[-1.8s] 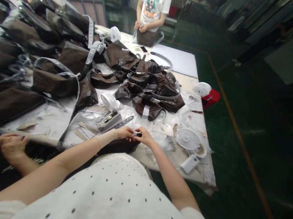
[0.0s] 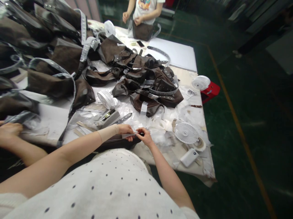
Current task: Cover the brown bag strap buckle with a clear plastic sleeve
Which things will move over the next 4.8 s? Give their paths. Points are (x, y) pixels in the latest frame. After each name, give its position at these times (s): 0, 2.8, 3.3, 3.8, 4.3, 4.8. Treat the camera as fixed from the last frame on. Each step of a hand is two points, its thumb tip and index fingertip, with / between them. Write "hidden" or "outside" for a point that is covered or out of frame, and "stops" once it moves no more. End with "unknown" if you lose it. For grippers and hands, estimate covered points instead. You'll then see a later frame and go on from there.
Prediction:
brown bag with buckle strap: (119, 142) (114, 138) (114, 136) (114, 137) (122, 143) (123, 143)
small clear plastic sleeve: (130, 135) (135, 137) (136, 136) (135, 136) (134, 137) (134, 132)
left hand: (137, 134)/(134, 137) (137, 136)/(139, 139) (139, 134)/(136, 139) (135, 136)/(134, 139) (135, 136)/(132, 140) (135, 137)/(133, 137)

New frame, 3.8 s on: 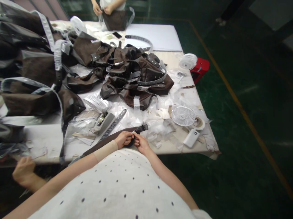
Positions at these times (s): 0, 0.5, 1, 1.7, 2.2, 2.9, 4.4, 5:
brown bag with buckle strap: (111, 139) (122, 143) (122, 143) (124, 142) (125, 142) (125, 142) (113, 143) (121, 144)
small clear plastic sleeve: (133, 133) (132, 134) (131, 130) (130, 128) (133, 129) (134, 130) (126, 133) (135, 134)
left hand: (133, 133)/(132, 136) (133, 133)/(131, 138) (133, 134)/(132, 135) (131, 133)/(130, 126) (132, 129)/(131, 129) (132, 130)/(131, 131) (133, 132)/(133, 132) (137, 135)/(133, 137)
right hand: (134, 132)/(134, 137) (134, 134)/(132, 132) (133, 130)/(134, 132) (137, 128)/(137, 130) (137, 128)/(136, 129) (135, 128)/(135, 128) (135, 132)/(134, 133) (136, 133)/(137, 138)

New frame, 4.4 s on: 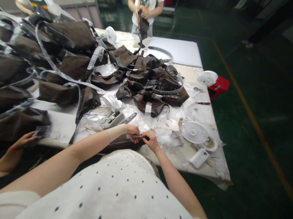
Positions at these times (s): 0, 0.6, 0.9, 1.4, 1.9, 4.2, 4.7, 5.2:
brown bag with buckle strap: (120, 143) (128, 146) (129, 146) (129, 145) (122, 136) hidden hidden (110, 139)
small clear plastic sleeve: (134, 136) (142, 139) (143, 138) (144, 139) (143, 137) hidden hidden hidden
right hand: (143, 137)/(142, 138) (144, 138)/(143, 144) (144, 138)/(144, 141) (145, 139)/(144, 141) (145, 136)/(144, 139) (103, 123)/(102, 126) (97, 130)/(96, 133) (127, 126)/(127, 126)

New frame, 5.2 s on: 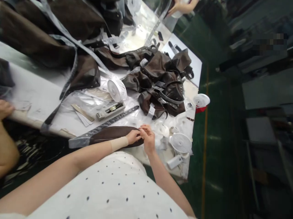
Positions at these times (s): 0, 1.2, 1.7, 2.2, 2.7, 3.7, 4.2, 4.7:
brown bag with buckle strap: (112, 135) (122, 138) (124, 142) (124, 142) (123, 142) (121, 141) (120, 141) (125, 144)
left hand: (143, 135)/(142, 135) (144, 138)/(144, 139) (147, 141)/(145, 140) unknown
right hand: (141, 129)/(139, 129) (144, 139)/(143, 141) (144, 141)/(143, 143) unknown

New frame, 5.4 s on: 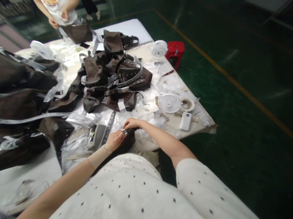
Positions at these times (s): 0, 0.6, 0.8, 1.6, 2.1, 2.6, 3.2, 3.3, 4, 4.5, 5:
brown bag with buckle strap: (125, 143) (125, 142) (125, 142) (125, 143) (125, 143) (125, 144) (118, 147) (117, 148) (115, 149) (115, 148) (116, 145)
left hand: (125, 135)/(123, 138) (126, 135)/(124, 139) (126, 135)/(124, 139) (126, 136)/(124, 138) (126, 136)/(125, 139) (125, 135)/(126, 135) (124, 131)/(124, 132) (125, 132)/(124, 132) (124, 131)/(124, 130) (126, 127)/(126, 129) (120, 146)/(114, 134)

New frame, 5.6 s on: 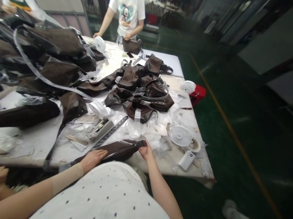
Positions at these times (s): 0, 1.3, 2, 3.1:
brown bag with buckle strap: (115, 151) (106, 150) (127, 157) (123, 156)
left hand: (103, 159)/(109, 153) (136, 146)/(135, 132) (145, 143)/(144, 135) (141, 142)/(139, 135)
right hand: (145, 139)/(142, 141) (127, 148)/(132, 136) (163, 155)/(164, 156) (171, 164)/(173, 161)

